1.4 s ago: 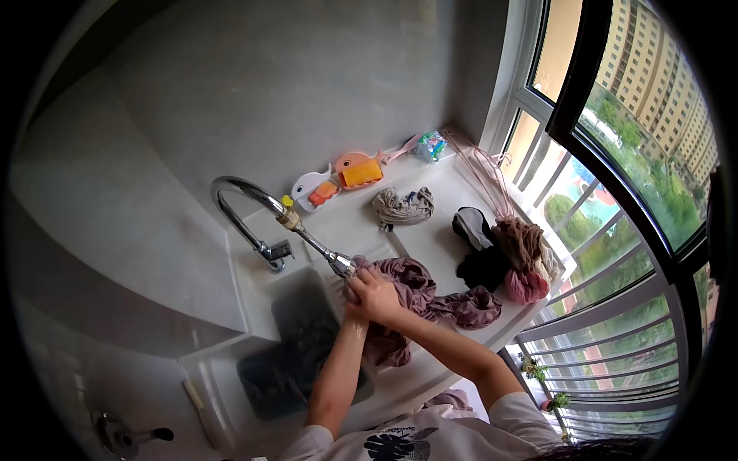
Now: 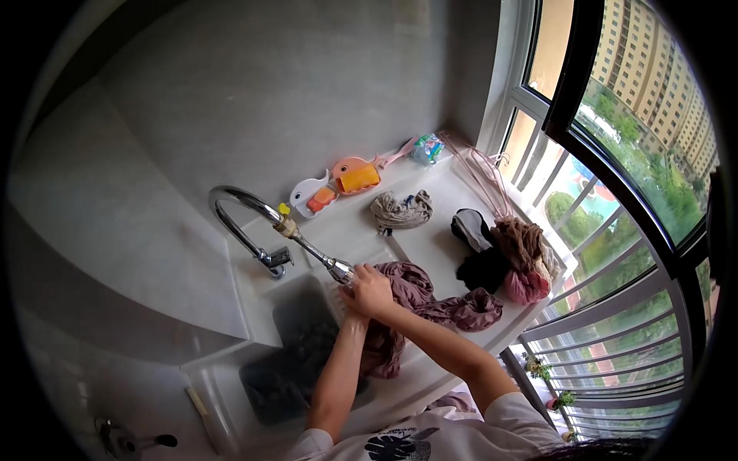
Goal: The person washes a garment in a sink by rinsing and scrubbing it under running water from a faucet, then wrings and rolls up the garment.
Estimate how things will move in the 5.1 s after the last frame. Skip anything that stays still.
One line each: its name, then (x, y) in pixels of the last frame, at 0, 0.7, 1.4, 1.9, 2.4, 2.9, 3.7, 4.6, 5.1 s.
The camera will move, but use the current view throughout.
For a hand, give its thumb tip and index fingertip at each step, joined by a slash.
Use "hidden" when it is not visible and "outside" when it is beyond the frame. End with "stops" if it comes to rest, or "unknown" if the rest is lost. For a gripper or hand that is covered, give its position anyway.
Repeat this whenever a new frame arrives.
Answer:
left hand: (347, 274)/(367, 265) (349, 280)/(344, 260) (383, 285)/(386, 276) (346, 293)/(368, 283) (384, 326)/(379, 308) (343, 323)/(339, 311) (359, 268)/(373, 262) (359, 285)/(377, 283) (350, 280)/(365, 281)
right hand: (343, 291)/(351, 281) (449, 219)/(459, 221) (434, 300)/(433, 256) (446, 282)/(448, 267) (422, 297)/(413, 275) (450, 289)/(440, 272) (360, 269)/(363, 246) (366, 252)/(373, 241) (378, 260)/(386, 239)

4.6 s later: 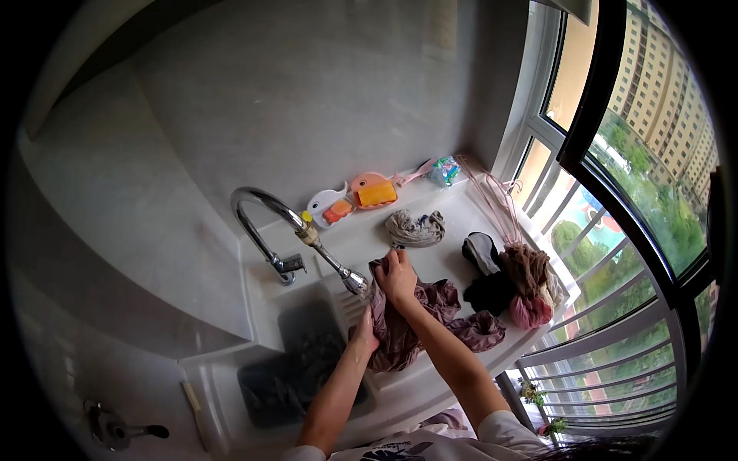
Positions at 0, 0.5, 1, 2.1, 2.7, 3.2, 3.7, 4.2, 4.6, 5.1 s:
mauve garment: (415, 317) (403, 325) (406, 339) (409, 349) (392, 319) (387, 329) (441, 319) (416, 328) stops
left hand: (368, 298)/(386, 297) (361, 292)/(375, 294) (386, 343)/(386, 320) (363, 343)/(369, 336) (340, 310)/(339, 305) (329, 319)/(328, 306) (384, 296)/(397, 287) (355, 285)/(370, 276) (352, 289)/(369, 283) (359, 293)/(373, 288)
right hand: (379, 266)/(387, 256) (390, 275)/(399, 256) (414, 330)/(414, 301) (427, 342)/(419, 324) (428, 300)/(431, 287) (417, 322)/(417, 306) (379, 305)/(381, 293) (348, 345)/(347, 335) (346, 319)/(352, 307) (354, 298)/(358, 291)

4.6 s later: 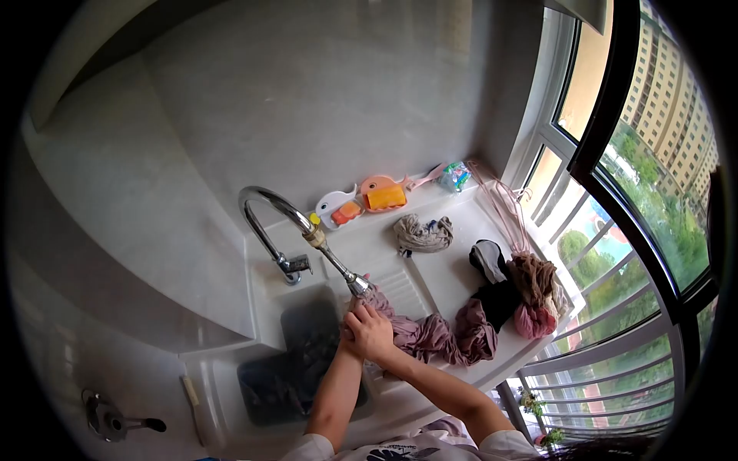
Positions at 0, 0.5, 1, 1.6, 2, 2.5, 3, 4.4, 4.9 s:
mauve garment: (421, 334) (420, 334) (408, 337) (419, 336) (420, 333) (402, 324) (416, 315) (438, 328) (434, 328)
left hand: (357, 292)/(375, 287) (364, 296)/(378, 292) (365, 292)/(375, 292) (350, 291)/(369, 281) (361, 288)/(372, 282) (360, 308)/(359, 295) (371, 300)/(355, 284) (391, 326)/(385, 324) (378, 324)/(375, 325)
right hand: (349, 322)/(357, 310) (359, 301)/(364, 294) (370, 285)/(377, 276) (373, 312)/(373, 301) (359, 303)/(370, 289) (426, 282)/(434, 269) (384, 289)/(393, 277) (390, 333)/(393, 317) (381, 332)/(384, 319)

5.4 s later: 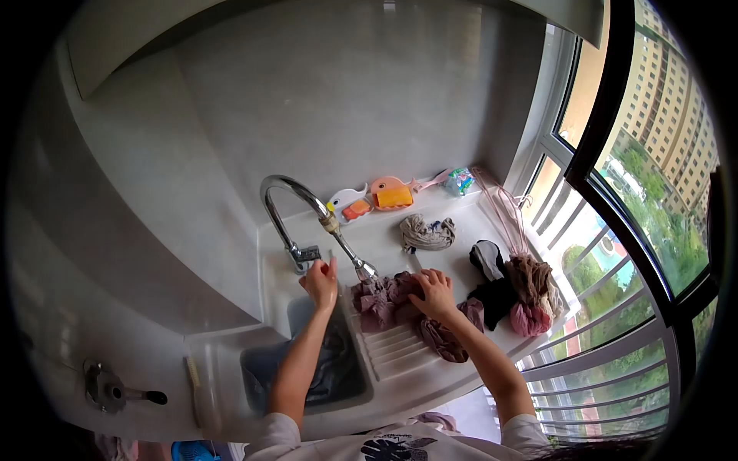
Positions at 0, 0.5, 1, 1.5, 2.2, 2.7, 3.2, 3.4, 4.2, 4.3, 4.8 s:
mauve garment: (401, 304) (419, 313) (452, 312) (491, 251) (471, 271) (465, 315) (459, 307) (445, 305) (449, 278) (457, 272) (425, 288)
left hand: (335, 261)/(329, 272) (384, 322)/(378, 285) (401, 311)/(395, 299) (486, 203)/(492, 186) (427, 327)/(411, 280) (465, 334)/(424, 269) (441, 273)/(446, 248) (427, 283)/(424, 253) (439, 253)/(439, 233) (458, 257)/(459, 236) (390, 296)/(402, 282)
right hand: (408, 297)/(413, 274) (429, 309)/(436, 295) (507, 305)/(513, 292) (460, 290)/(498, 235) (495, 217)/(491, 196) (454, 277)/(444, 258) (466, 290)/(455, 246) (457, 282)/(445, 262) (486, 293)/(466, 294) (477, 287)/(445, 293) (452, 280)/(437, 270)

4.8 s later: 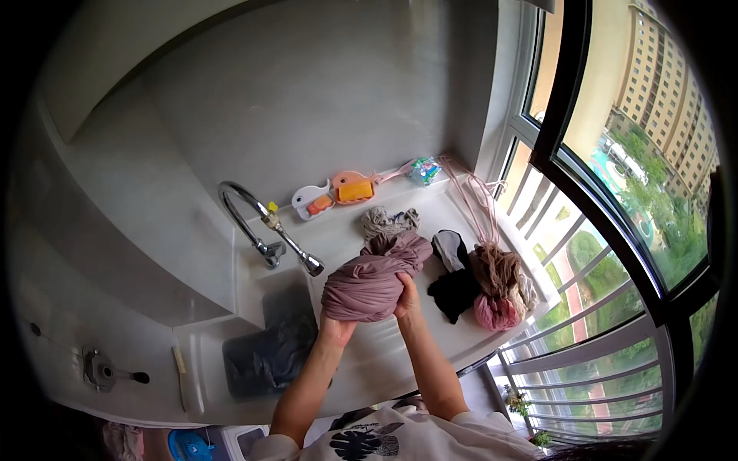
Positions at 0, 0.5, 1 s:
mauve garment: (369, 280) (367, 300) (368, 290)
left hand: (331, 287)/(344, 274) (345, 331)/(358, 345) (359, 320)/(346, 293)
right hand: (398, 271)/(387, 262) (386, 279)/(372, 276) (390, 280)/(375, 271)

